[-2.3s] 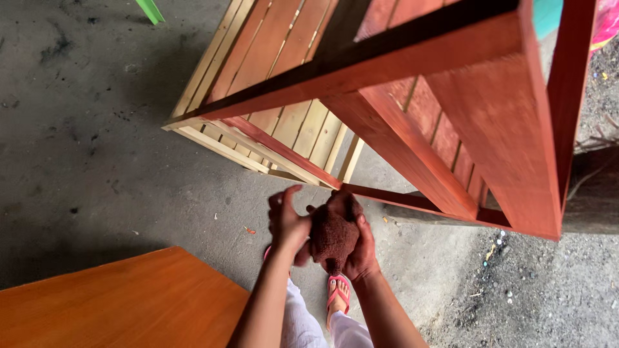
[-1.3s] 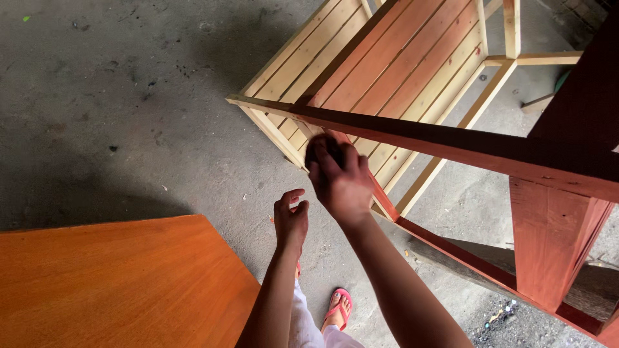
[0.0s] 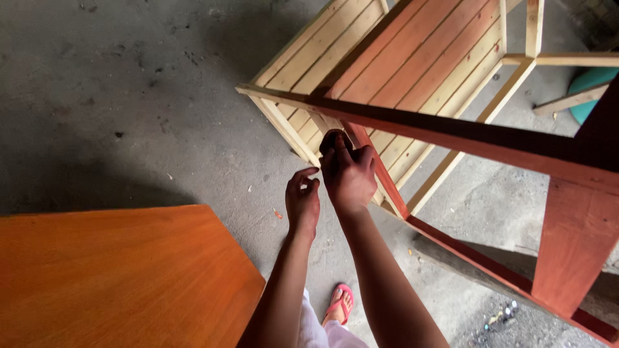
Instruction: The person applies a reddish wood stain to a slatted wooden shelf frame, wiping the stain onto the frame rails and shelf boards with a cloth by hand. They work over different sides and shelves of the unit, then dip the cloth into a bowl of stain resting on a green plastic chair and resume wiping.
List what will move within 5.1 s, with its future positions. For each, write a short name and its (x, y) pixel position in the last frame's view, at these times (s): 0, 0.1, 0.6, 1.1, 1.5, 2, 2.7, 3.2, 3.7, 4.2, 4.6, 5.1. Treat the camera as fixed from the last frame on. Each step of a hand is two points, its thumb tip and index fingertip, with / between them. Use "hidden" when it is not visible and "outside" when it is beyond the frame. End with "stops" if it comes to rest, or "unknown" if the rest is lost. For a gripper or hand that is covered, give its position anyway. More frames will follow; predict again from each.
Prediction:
reddish-brown stained cloth: (334, 145) (335, 134) (338, 134) (357, 168) (391, 221) (388, 234) (383, 224) (370, 230) (341, 157) (354, 196) (382, 191) (374, 159)
left hand: (318, 181)/(317, 169) (316, 179)/(315, 168) (321, 180)/(319, 168) (329, 194)/(329, 185) (332, 208)/(331, 200) (330, 225)/(332, 217) (329, 221)/(331, 213) (320, 211)/(323, 202) (295, 210)/(299, 202) (306, 217)/(309, 208) stops
right hand: (327, 154)/(336, 136) (333, 143)/(341, 124) (333, 145)/(339, 126) (361, 171)/(354, 155) (380, 223)/(392, 215) (404, 228)/(397, 219) (404, 221)/(398, 213) (391, 223)/(382, 214) (362, 148)/(355, 139) (377, 183)/(364, 182) (396, 185)/(401, 175) (365, 166)/(375, 148)

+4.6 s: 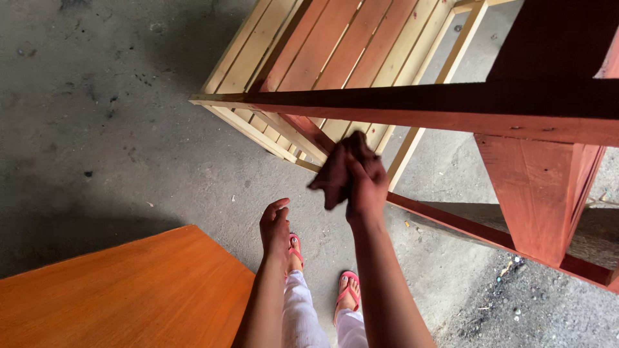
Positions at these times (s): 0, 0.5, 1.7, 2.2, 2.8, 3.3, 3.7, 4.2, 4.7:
reddish-brown stained cloth: (341, 169) (323, 138) (392, 220) (491, 262) (594, 327) (538, 298) (420, 255) (412, 270) (372, 238)
left hand: (285, 210)/(287, 201) (282, 213)/(285, 204) (339, 251)/(339, 242) (356, 241)/(358, 232) (427, 265)/(432, 258) (417, 267)/(421, 259) (390, 261)/(393, 254) (385, 237)/(378, 225) (362, 218)/(378, 219)
right hand: (353, 160)/(357, 148) (316, 147)/(322, 126) (407, 208)/(393, 203) (505, 247)/(507, 241) outside (548, 298)/(579, 302) (420, 247)/(434, 236) (439, 265)/(418, 244) (433, 262)/(431, 248)

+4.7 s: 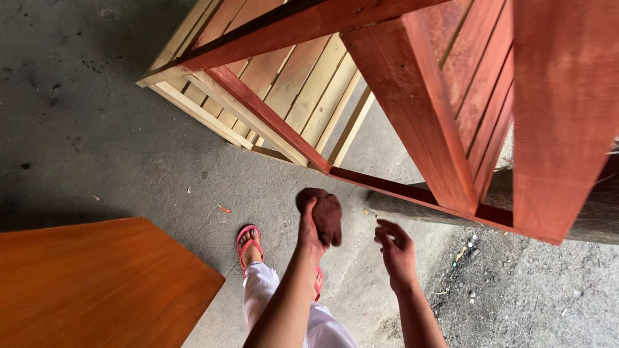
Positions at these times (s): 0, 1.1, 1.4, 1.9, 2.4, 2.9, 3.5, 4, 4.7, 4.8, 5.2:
reddish-brown stained cloth: (323, 215) (311, 184) (326, 187) (300, 181) (351, 199) (335, 215) (301, 169) (254, 167) (233, 159) (227, 151) (231, 134)
left hand: (312, 194)/(330, 196) (293, 164)/(293, 172) (314, 172)/(322, 177) (288, 164)/(293, 169) (345, 186)/(348, 185) (318, 200)/(330, 188) (281, 150)/(274, 144) (234, 148)/(226, 135) (215, 163)/(216, 132) (205, 155)/(205, 124) (226, 138)/(206, 111)
right hand: (377, 231)/(377, 219) (362, 222)/(358, 212) (372, 233)/(368, 221) (368, 238)/(363, 227) (371, 246)/(362, 239) (363, 189)/(340, 185) (353, 161)/(342, 159) (310, 159)/(300, 163) (263, 134)/(254, 137) (262, 121)/(242, 121) (229, 130)/(233, 124)

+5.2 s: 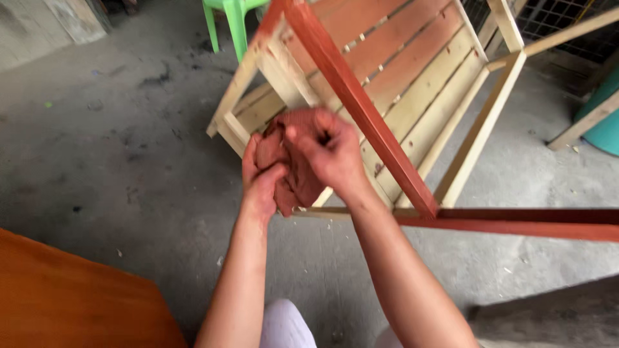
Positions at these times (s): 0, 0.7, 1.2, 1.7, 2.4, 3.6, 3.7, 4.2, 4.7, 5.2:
reddish-brown stained cloth: (293, 159) (275, 118) (325, 173) (307, 147) (358, 229) (335, 217) (346, 223) (373, 234) (384, 266) (383, 282)
left hand: (285, 170)/(268, 139) (289, 136)/(278, 122) (329, 191)/(325, 171) (316, 174)/(302, 168) (353, 234)/(352, 222) (317, 181)/(335, 178) (329, 184)/(349, 186) (361, 194)/(366, 191) (406, 237)/(410, 211) (402, 256)/(412, 236)
right hand: (293, 141)/(299, 137) (267, 88)/(281, 49) (334, 160)/(338, 122) (307, 136)/(307, 98) (368, 225)/(387, 200) (332, 214)/(346, 194) (347, 230)/(362, 207) (373, 252)/(369, 237) (400, 258)/(368, 266) (394, 267)/(368, 275)

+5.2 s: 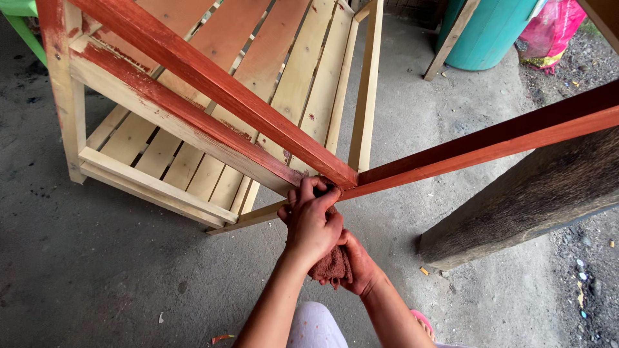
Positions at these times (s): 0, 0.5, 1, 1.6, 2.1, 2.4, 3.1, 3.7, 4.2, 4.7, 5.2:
reddish-brown stained cloth: (328, 251) (330, 258) (329, 259) (311, 261) (291, 263) (303, 259) (294, 276) (284, 209) (168, 152) (84, 69) (133, 100)
left hand: (336, 220)/(338, 197) (330, 226)/(339, 195) (329, 223)/(337, 198) (321, 219)/(317, 202) (293, 226)/(305, 195) (309, 219)/(311, 204) (308, 230)/(307, 218) (277, 185)/(262, 184) (142, 162)/(161, 138) (98, 81)/(88, 67) (144, 76)/(127, 50)
right hand: (333, 233)/(313, 251) (329, 238)/(314, 254) (328, 234)/(309, 252) (314, 232)/(292, 249) (288, 245)/(270, 266) (304, 231)/(284, 243) (291, 240)/(267, 262) (292, 227)/(290, 209) (187, 170)/(208, 148) (179, 202)/(175, 171) (194, 210)/(174, 200)

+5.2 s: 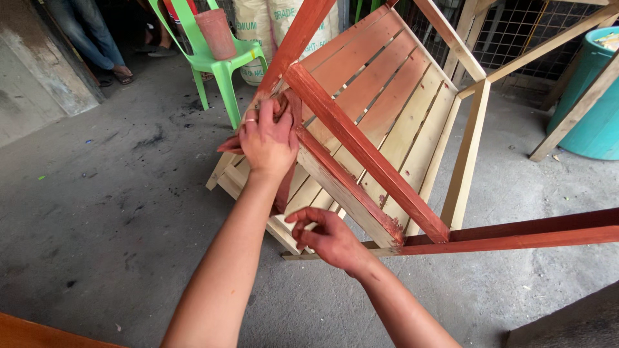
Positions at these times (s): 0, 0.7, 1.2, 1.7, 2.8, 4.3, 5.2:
reddish-brown stained cloth: (280, 145) (275, 163) (278, 172) (271, 170) (270, 172) (277, 174) (255, 157)
left hand: (292, 130)/(288, 113) (278, 113)/(281, 99) (280, 116)/(283, 96) (272, 122)/(276, 103) (270, 125)/(277, 99) (267, 132)/(261, 118) (256, 137)/(252, 127)
right hand: (301, 236)/(288, 224) (314, 268)/(301, 260) (323, 272)/(312, 266) (350, 279)/(337, 271) (318, 139)/(340, 88) (352, 149)/(345, 98) (350, 146)/(336, 121)

